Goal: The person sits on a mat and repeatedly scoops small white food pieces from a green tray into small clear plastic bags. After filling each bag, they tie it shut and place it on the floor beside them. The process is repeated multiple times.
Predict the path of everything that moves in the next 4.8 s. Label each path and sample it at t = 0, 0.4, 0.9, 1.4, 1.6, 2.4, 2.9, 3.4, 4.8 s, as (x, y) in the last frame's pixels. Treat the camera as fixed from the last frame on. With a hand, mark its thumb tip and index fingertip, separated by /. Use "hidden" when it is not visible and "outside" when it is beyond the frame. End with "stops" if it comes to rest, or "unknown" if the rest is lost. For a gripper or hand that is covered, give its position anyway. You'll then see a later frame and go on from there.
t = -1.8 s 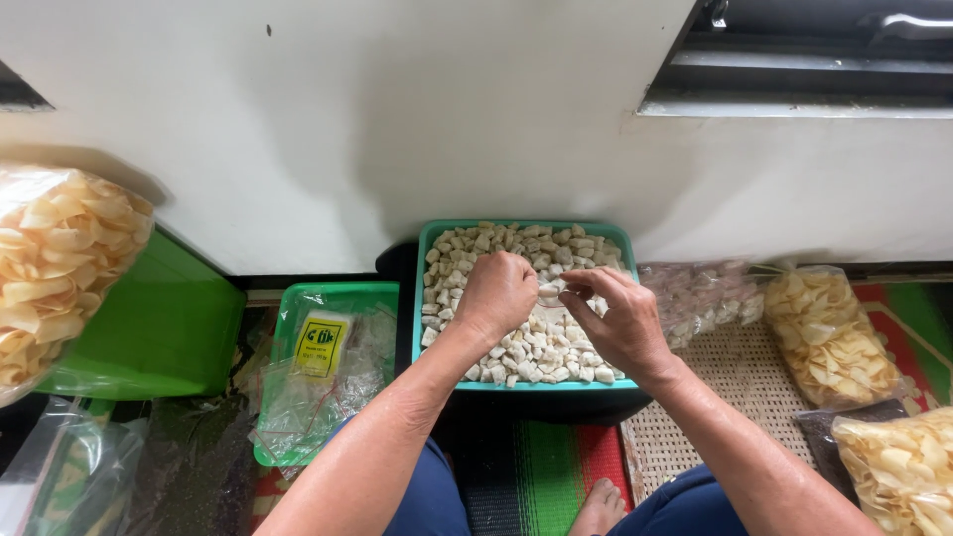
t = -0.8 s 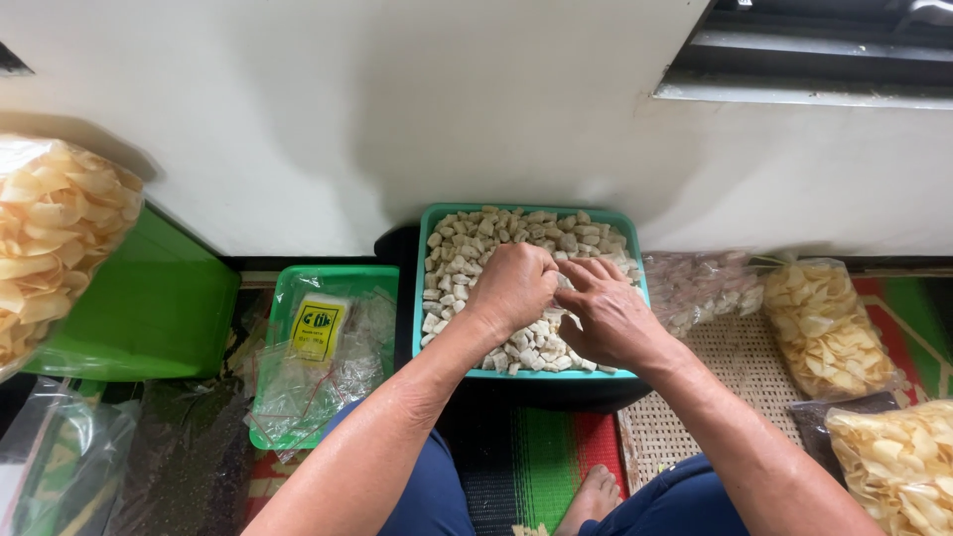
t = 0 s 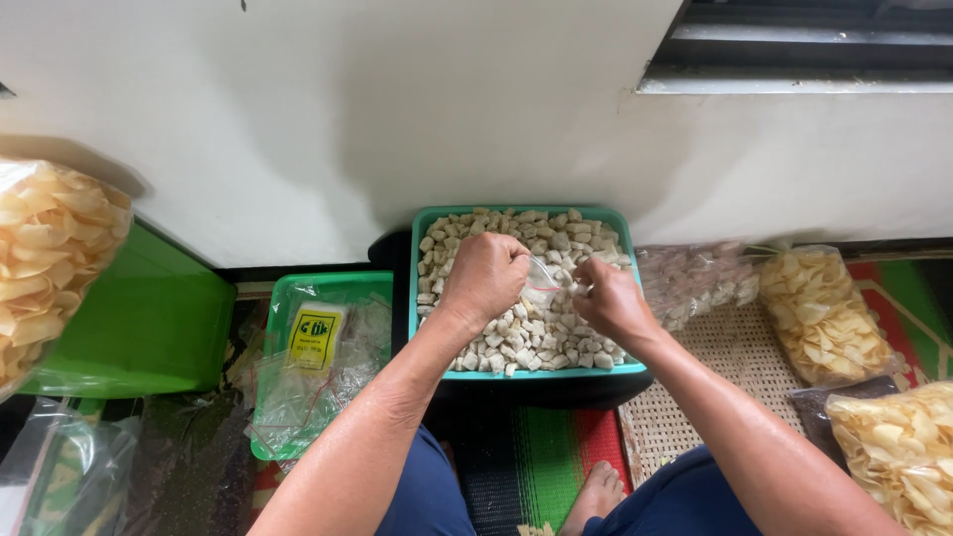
small white food piece: (578, 289) (561, 270) hidden hidden hidden hidden hidden hidden hidden
left hand: (527, 263)/(534, 273) (537, 265)/(542, 283) (534, 270)/(545, 286) (538, 271)/(549, 281) (541, 277)/(554, 284) (533, 265)/(545, 272) (526, 255)/(535, 265) (519, 257)/(530, 265) (543, 275)/(548, 292)
right hand: (577, 300)/(578, 276) (563, 276)/(566, 260) (571, 283)/(550, 278) (565, 309)/(553, 293) (552, 314)/(551, 298) (535, 305)/(558, 224) (579, 315)/(581, 303) (564, 321)/(566, 314) (562, 318)/(556, 300)

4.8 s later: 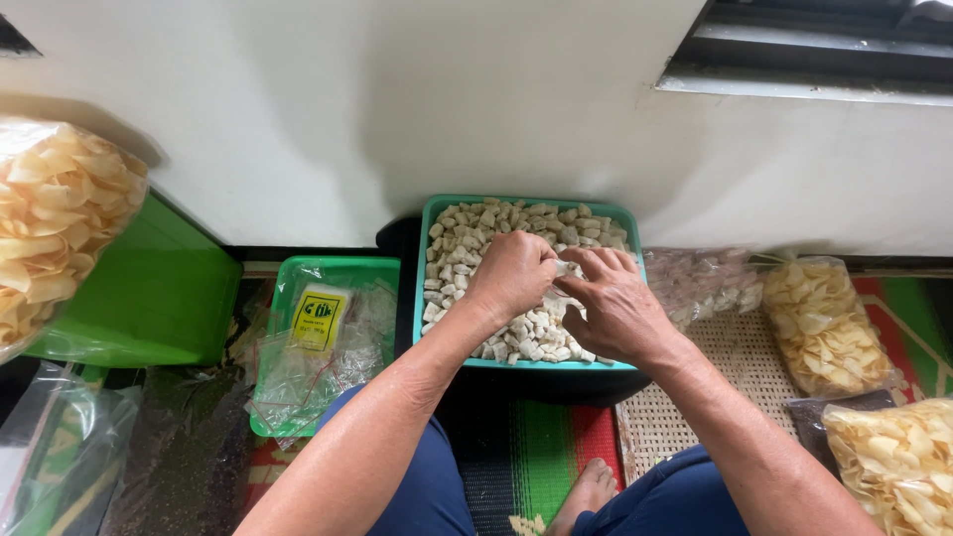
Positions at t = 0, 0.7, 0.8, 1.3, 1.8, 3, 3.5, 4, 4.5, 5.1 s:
small clear zip bag: (554, 289) (547, 270) (546, 269) (549, 271) (555, 280) (563, 285) (562, 291) (554, 277) (546, 273) (556, 285)
left hand: (554, 267)/(557, 285) (534, 252)/(544, 262) (532, 253)/(543, 262) (533, 252)/(542, 261) (543, 260)/(548, 275) (553, 265)/(563, 268) (551, 264)/(562, 270) (529, 252)/(543, 260) (521, 248)/(535, 260) (538, 261)/(550, 279)
right hand: (570, 311)/(565, 293) (612, 343)/(612, 328) (603, 334)/(606, 324) (583, 324)/(591, 326) (600, 268)/(596, 250) (568, 277)/(570, 273) (561, 300)/(564, 291) (600, 288)/(596, 277) (598, 345)/(597, 333) (600, 271)/(597, 244)

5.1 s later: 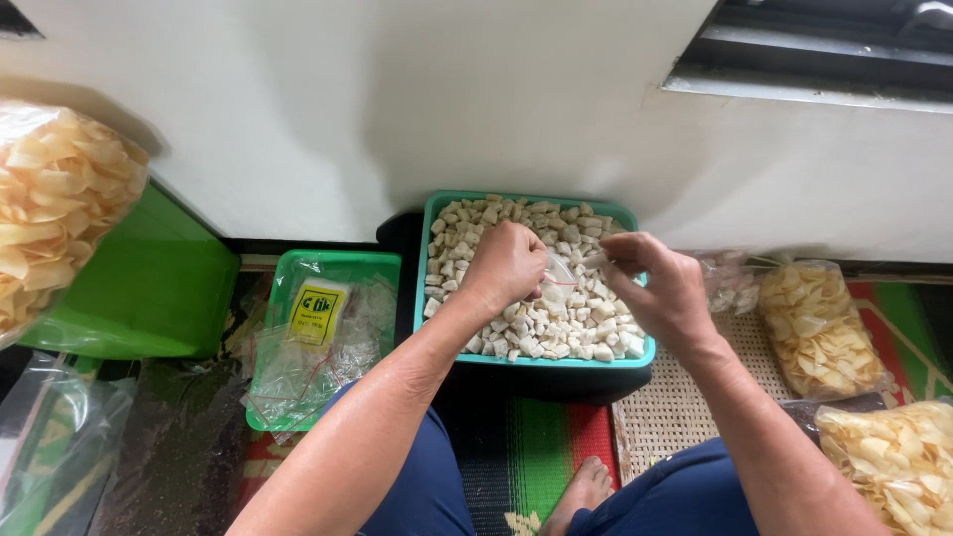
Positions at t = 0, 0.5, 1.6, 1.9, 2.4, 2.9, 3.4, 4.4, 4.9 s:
small clear zip bag: (557, 283) (565, 289) (583, 251) (583, 252) (585, 264) (586, 264) (583, 262) (570, 269) (576, 276)
small white food piece: (600, 258) (567, 271) hidden hidden hidden hidden hidden hidden hidden
left hand: (539, 259)/(551, 277) (554, 271)/(561, 294) (595, 279)/(577, 263) (592, 273)/(575, 257) (592, 284)/(582, 261) (597, 280)/(586, 263) (602, 263)/(594, 259) (578, 225)/(578, 222) (600, 246)/(595, 239)
right hand: (601, 270)/(599, 243) (577, 287)/(574, 289) (606, 258)/(604, 249) (607, 257)/(607, 246) (597, 257)/(605, 248) (603, 253)/(610, 242) (605, 240)/(609, 230) (606, 256)/(602, 242) (595, 252)/(594, 244)

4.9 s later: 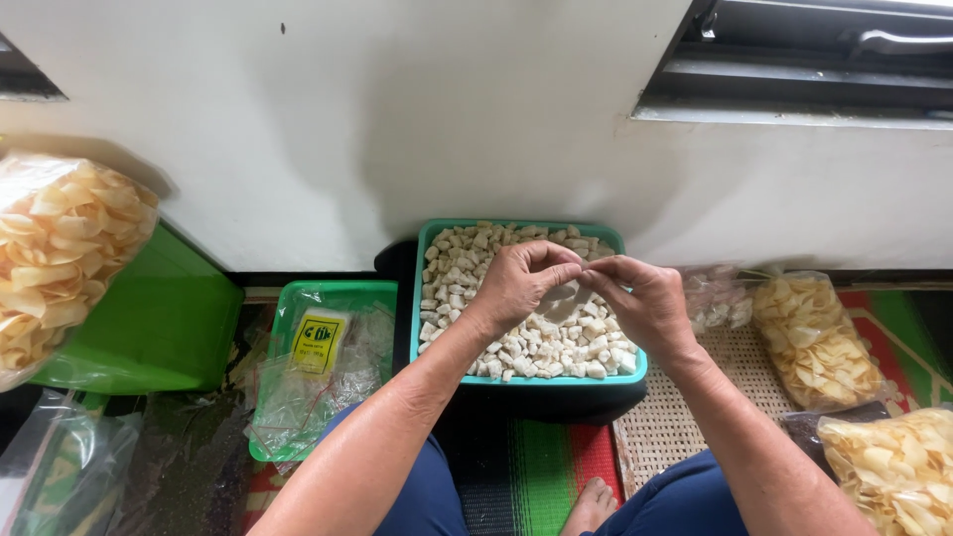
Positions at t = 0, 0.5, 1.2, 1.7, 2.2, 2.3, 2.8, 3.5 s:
small clear zip bag: (564, 295) (567, 290) (747, 342) (708, 351) (697, 339) (694, 339) (691, 336) hidden
left hand: (585, 265)/(580, 259) (583, 260)/(582, 256) (446, 222)/(452, 220) (468, 229)/(480, 223) (460, 232)/(470, 225) (464, 235)/(473, 228) (471, 237)/(480, 230) (429, 213)/(435, 209)
right hand: (581, 272)/(580, 263) (595, 280)/(598, 275) (771, 345)/(768, 344) (723, 343)/(717, 350) (690, 334)/(700, 333) (689, 336)/(694, 332) (686, 327)/(687, 332) (716, 304)/(716, 320)

